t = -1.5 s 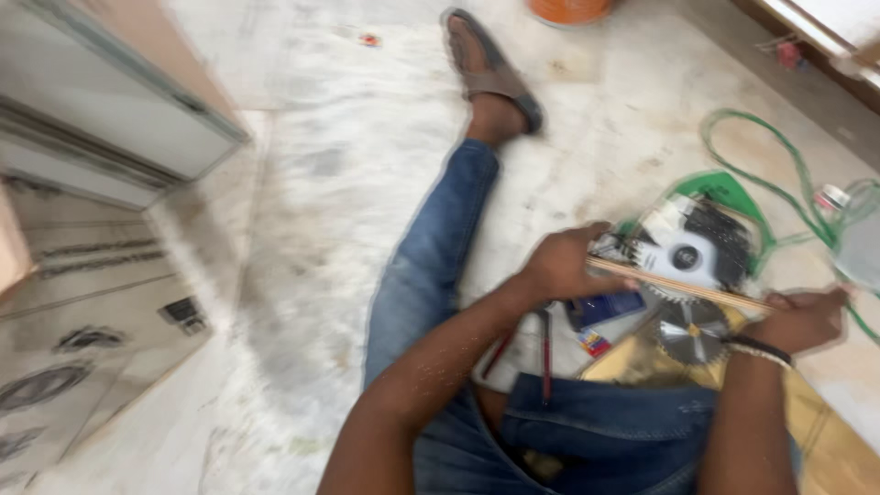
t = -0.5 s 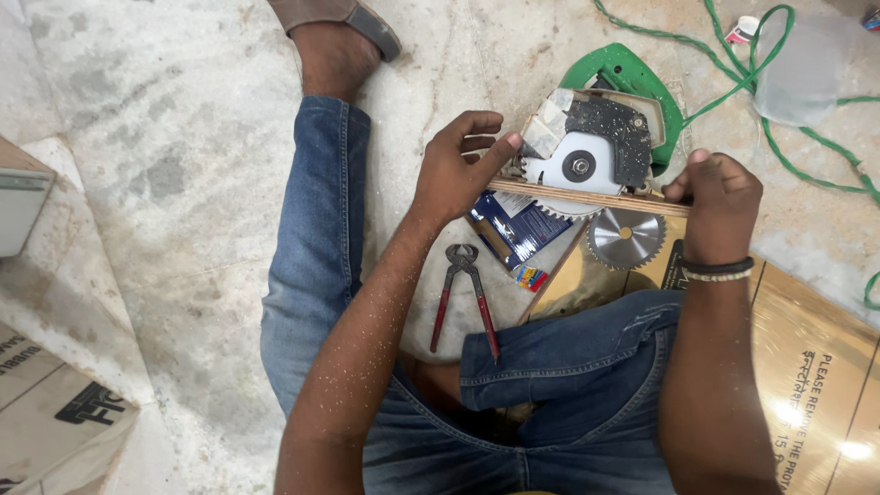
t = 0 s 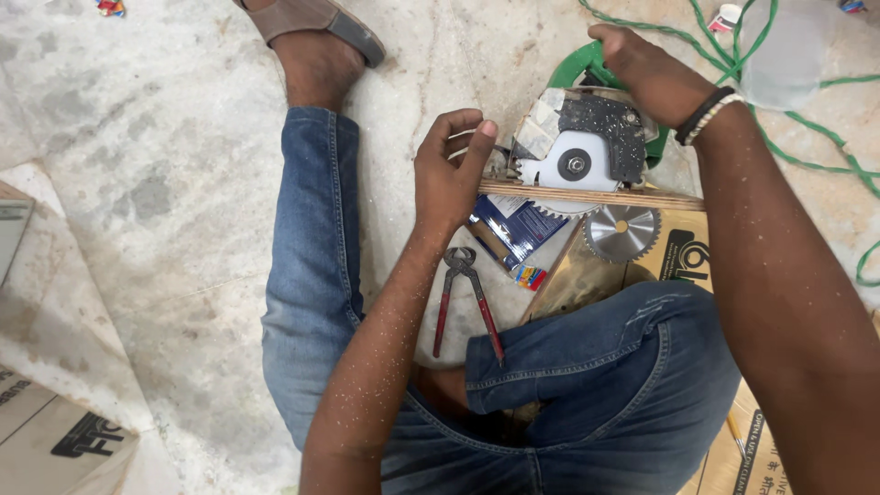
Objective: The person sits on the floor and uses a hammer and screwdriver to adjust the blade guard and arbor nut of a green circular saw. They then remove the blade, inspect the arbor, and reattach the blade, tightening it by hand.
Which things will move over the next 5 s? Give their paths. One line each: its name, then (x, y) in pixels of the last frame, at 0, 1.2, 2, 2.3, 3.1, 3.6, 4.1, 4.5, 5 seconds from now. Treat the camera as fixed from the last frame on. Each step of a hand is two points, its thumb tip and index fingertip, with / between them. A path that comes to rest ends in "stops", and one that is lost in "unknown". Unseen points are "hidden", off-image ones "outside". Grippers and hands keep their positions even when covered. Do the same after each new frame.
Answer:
green circular saw with plywood base: (584, 144) (582, 144) (597, 158) (592, 163) (564, 157) (626, 179) (614, 175) (606, 181) (604, 182)
long yellow screwdriver with green handle: (740, 447) (740, 447) (740, 447) (740, 447) (740, 447) (740, 447) (801, 335) outside outside
left hand: (494, 128)/(482, 119) (486, 131)/(474, 116) (509, 141)/(508, 125) (540, 184)/(557, 96) (509, 137)/(525, 89) (543, 250)/(521, 175) (542, 235)/(512, 170) (540, 243)/(508, 185) (544, 248)/(508, 186)
right hand: (614, 48)/(596, 33) (626, 58)/(614, 57) (614, 75)/(610, 99) (600, 81)/(603, 109) (579, 81)/(592, 88) (849, 286)/(840, 290) (785, 355)/(782, 357) outside (752, 233)/(750, 215)

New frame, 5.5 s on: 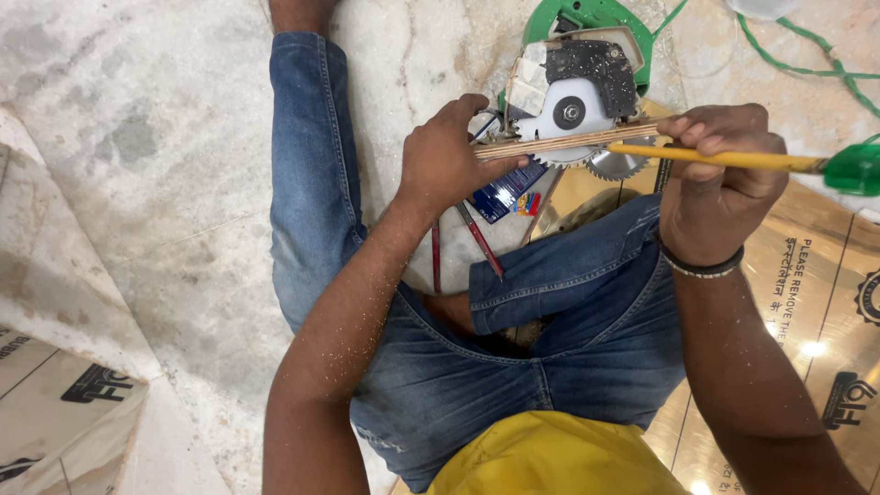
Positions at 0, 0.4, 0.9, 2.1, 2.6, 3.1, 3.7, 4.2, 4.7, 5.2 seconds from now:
green circular saw with plywood base: (577, 89) (577, 90) (581, 86) (590, 87) (592, 78) (596, 79) (596, 79) (569, 88) (571, 92) (567, 100)
red-handled pincers: (457, 237) (457, 237) (457, 237) (457, 237) (474, 241) (466, 317) (483, 287) (474, 276) (465, 269) (465, 257)
long yellow screwdriver with green handle: (770, 162) (771, 161) (760, 165) (853, 146) stops
loose silver saw blade: (617, 154) (617, 154) (617, 154) (617, 154) (617, 154) (617, 154) (617, 154) (617, 154) (634, 153) (648, 156)
left hand: (526, 165)/(482, 101) (528, 165)/(483, 102) (530, 164)/(486, 103) (509, 164)/(488, 101) (514, 162)/(492, 98) (480, 270)/(462, 186) (491, 323)/(489, 289) (481, 303)/(482, 298) (470, 299)/(475, 285) (472, 290)/(470, 282)
right hand: (698, 168)/(709, 147) (706, 166)/(719, 143) (671, 156)/(679, 147) (524, 257)/(530, 225) (486, 267)/(477, 259) (508, 324)/(486, 304) (533, 293)/(517, 262) (660, 123)/(675, 111) (658, 132)/(664, 137) (679, 160)/(703, 147)

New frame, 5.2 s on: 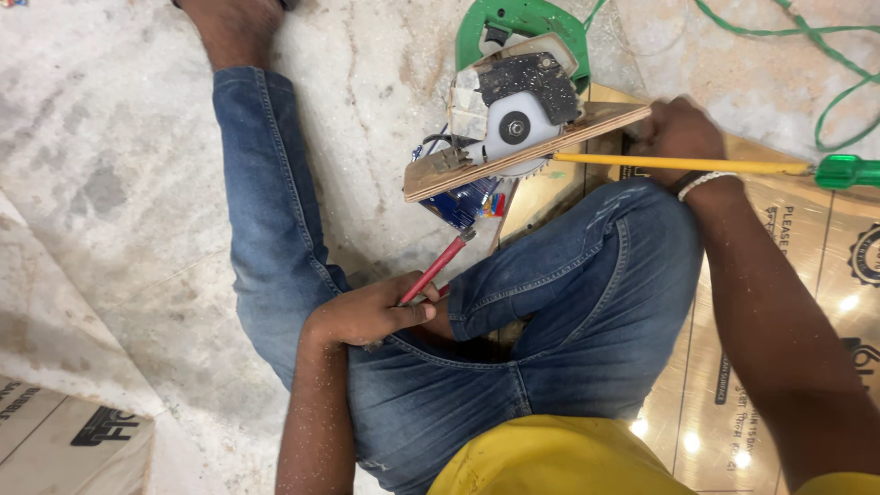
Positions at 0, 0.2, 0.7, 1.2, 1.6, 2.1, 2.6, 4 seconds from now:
green circular saw with plywood base: (517, 104) (517, 104) (517, 103) (520, 97) (538, 78) (533, 84) (567, 69) (553, 98)
red-handled pincers: (426, 278) (425, 278) (422, 285) (411, 272) (413, 286) (393, 254) (385, 207) (538, 74)
left hand: (434, 311)/(435, 301) (431, 311)/(434, 300) (438, 306)/(434, 292) (423, 293)/(431, 294) (416, 309)/(429, 300) (400, 266)/(407, 266) (354, 221)/(359, 216) (564, 89)/(561, 67)
right hand: (633, 153)/(653, 138) (607, 180)/(616, 157) (597, 132)/(592, 110) (598, 131)/(596, 116) (605, 127)/(613, 119) (609, 132)/(611, 123) (652, 121)/(649, 113) (610, 319)/(623, 241)

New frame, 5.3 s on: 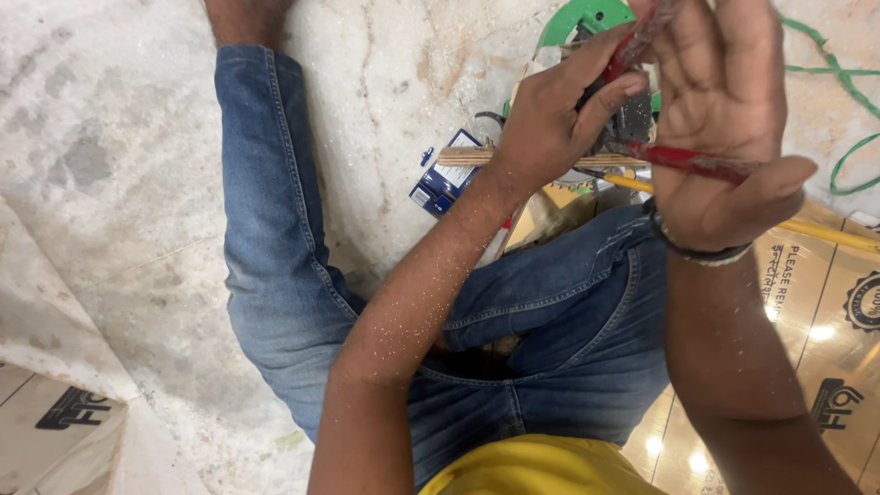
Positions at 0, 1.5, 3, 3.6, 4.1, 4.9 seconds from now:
green circular saw with plywood base: (584, 96) (573, 95) (565, 73) (543, 16) (543, 16) (555, 46)
red-handled pincers: (639, 110) (616, 102) hidden outside outside (616, 4)
left hand: (635, 87)/(622, 29) (522, 175)/(498, 150) (541, 162)/(497, 130) (636, 109)/outside (656, 26)/outside (654, 27)/outside
right hand: (802, 191)/outside (676, 107)/outside unknown

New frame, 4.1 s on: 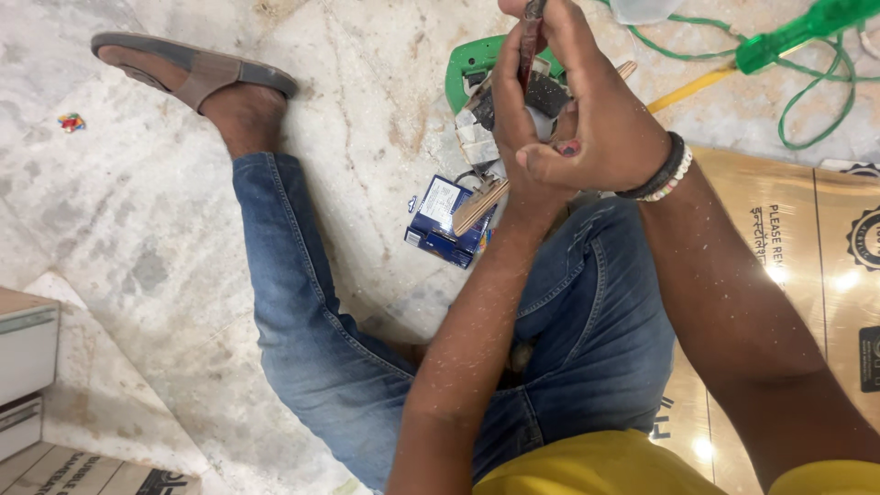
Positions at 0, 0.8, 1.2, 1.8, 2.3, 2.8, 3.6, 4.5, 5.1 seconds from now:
green circular saw with plywood base: (498, 110) (531, 107) (530, 108) (545, 108) (545, 108) (533, 112) (520, 137) (496, 97) (545, 85)
red-handled pincers: (536, 76) (549, 89) (554, 91) (567, 107) (559, 117) (550, 114) (553, 128) (565, 70) (573, 69)
left hand: (591, 94)/(521, 36) (587, 97)/(531, 33) (582, 101)/(544, 35) (590, 105)/(556, 41) (592, 162)/(506, 60) (521, 211)/(462, 173) (530, 212)/(454, 196) (599, 118)/(542, 32) (564, 103)/(571, 19)
right hand: (519, 156)/outside (649, 24)/(626, 68) (643, 32)/(627, 75) (540, 208)/(636, 11) (555, 151)/(596, 20) (572, 144)/(623, 5) (572, 130)/(636, 30) (542, 134)/outside (629, 102)/(666, 21)

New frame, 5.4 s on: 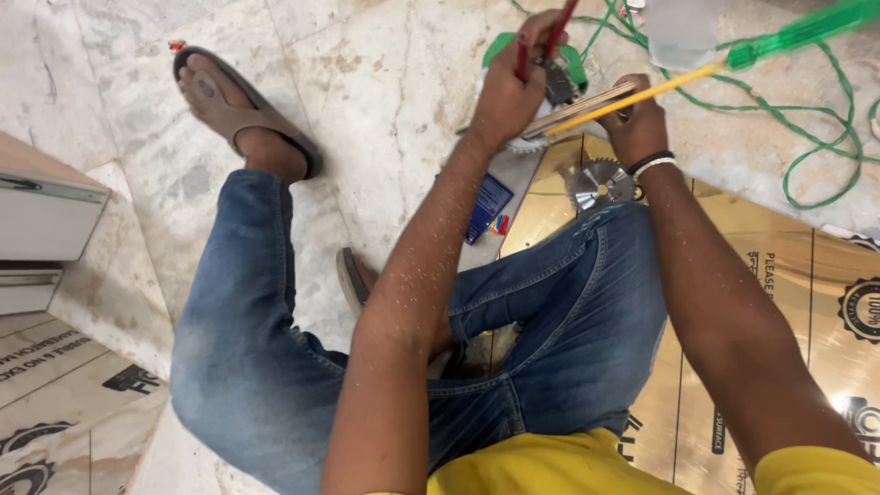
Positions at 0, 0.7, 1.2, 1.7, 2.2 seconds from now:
green circular saw with plywood base: (550, 89) (465, 62) (457, 73) (451, 63) (461, 72)
red-handled pincers: (542, 48) (363, 2) (368, 102) (361, 103) (363, 128)
left hand: (533, 71)/(554, 17) outside (388, 115)/(369, 104) (382, 118)/(363, 117) (388, 125)/(330, 97)
right hand: (593, 113)/(615, 92) (531, 86)/(541, 79) (533, 87)/(539, 82) (529, 69)/(538, 55) (541, 107)/(559, 46)

